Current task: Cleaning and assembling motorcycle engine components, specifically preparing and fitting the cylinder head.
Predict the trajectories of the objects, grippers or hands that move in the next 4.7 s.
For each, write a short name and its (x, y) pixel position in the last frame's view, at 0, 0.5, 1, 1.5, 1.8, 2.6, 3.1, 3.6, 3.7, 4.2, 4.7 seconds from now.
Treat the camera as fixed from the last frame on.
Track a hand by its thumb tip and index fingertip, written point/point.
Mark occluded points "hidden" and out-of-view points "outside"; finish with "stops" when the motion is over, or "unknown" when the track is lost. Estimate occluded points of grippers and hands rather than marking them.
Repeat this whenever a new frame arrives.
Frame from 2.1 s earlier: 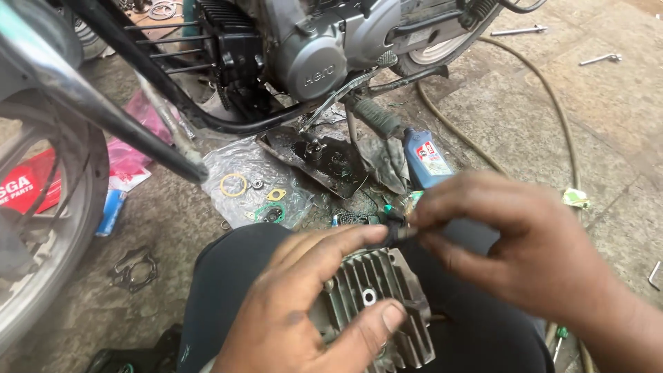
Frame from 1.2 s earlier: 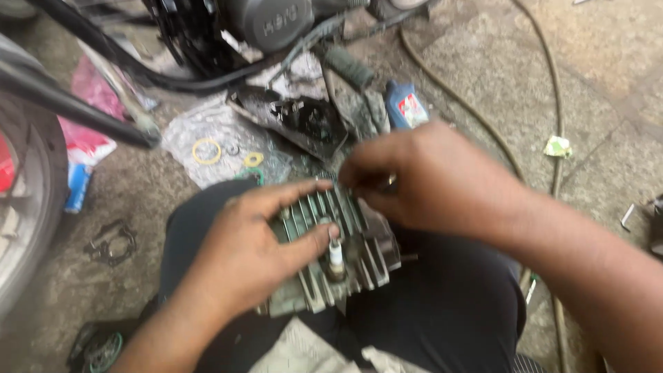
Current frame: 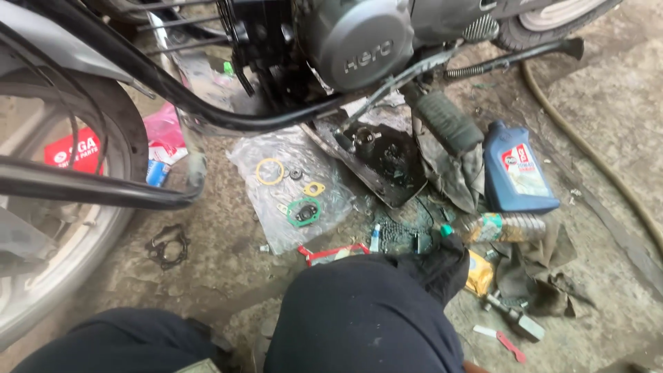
finned metal cylinder head: (276, 356) (289, 364) outside outside outside (327, 341) (331, 346) (338, 345) (335, 347) stops
T-handle socket wrench: hidden (471, 168) outside outside outside outside hidden hidden outside hidden outside
right hand: (437, 229)/(436, 224) (474, 226)/(468, 223) outside unknown

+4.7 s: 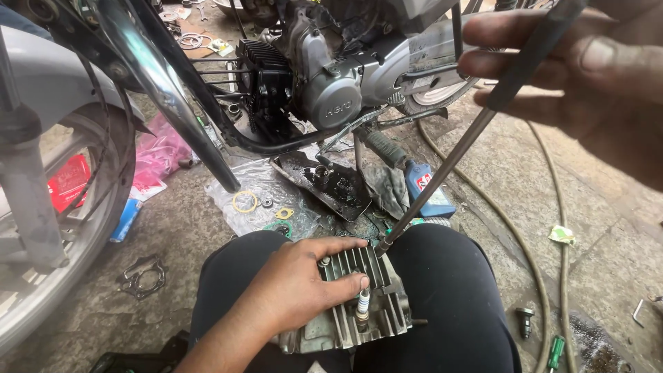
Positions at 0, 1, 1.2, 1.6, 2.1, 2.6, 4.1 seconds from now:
finned metal cylinder head: (354, 300) (353, 297) (353, 295) (351, 292) (349, 292) (348, 291) (358, 283)
T-handle socket wrench: (485, 116) (465, 110) (464, 118) (469, 120) (435, 110) (415, 111) (434, 91)
left hand: (367, 284)/(361, 249) (345, 273)/(325, 243) (344, 269)/(329, 243) (343, 265)/(328, 241) (344, 267)/(324, 245) (343, 265)/(324, 245) (345, 274)/(319, 253)
right hand: (539, 71)/(497, 24) (533, 54)/(521, 22) (535, 59)/(512, 22) (496, 82)/(491, 60) (460, 82)/(459, 68) (429, 94)/(424, 65) outside

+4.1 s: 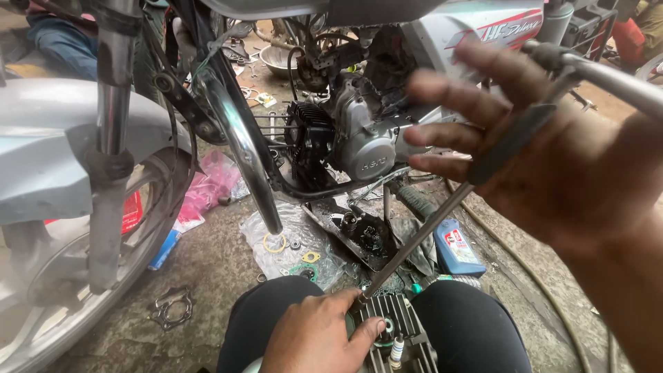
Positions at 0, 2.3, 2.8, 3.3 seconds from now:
finned metal cylinder head: (392, 336) (380, 337) (380, 344) (401, 334)
T-handle socket wrench: (477, 178) hidden hidden (576, 243)
left hand: (379, 325)/(354, 299) (381, 318)/(359, 278) (390, 320)/(367, 289) (411, 337)/(380, 307)

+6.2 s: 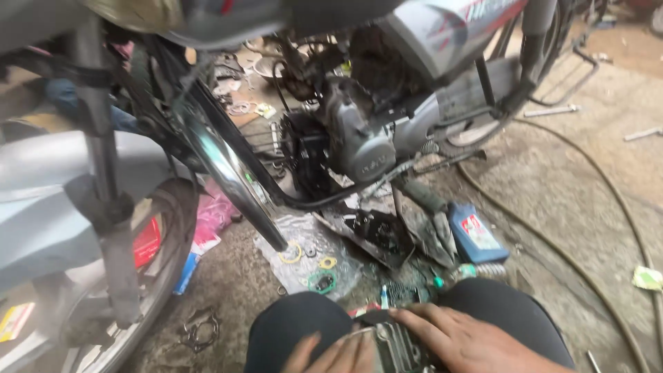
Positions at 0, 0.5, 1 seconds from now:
finned metal cylinder head: (383, 350) (370, 346) (324, 364)
right hand: (437, 351)/(402, 310) (420, 355)/(394, 303) (382, 353)/(323, 353)

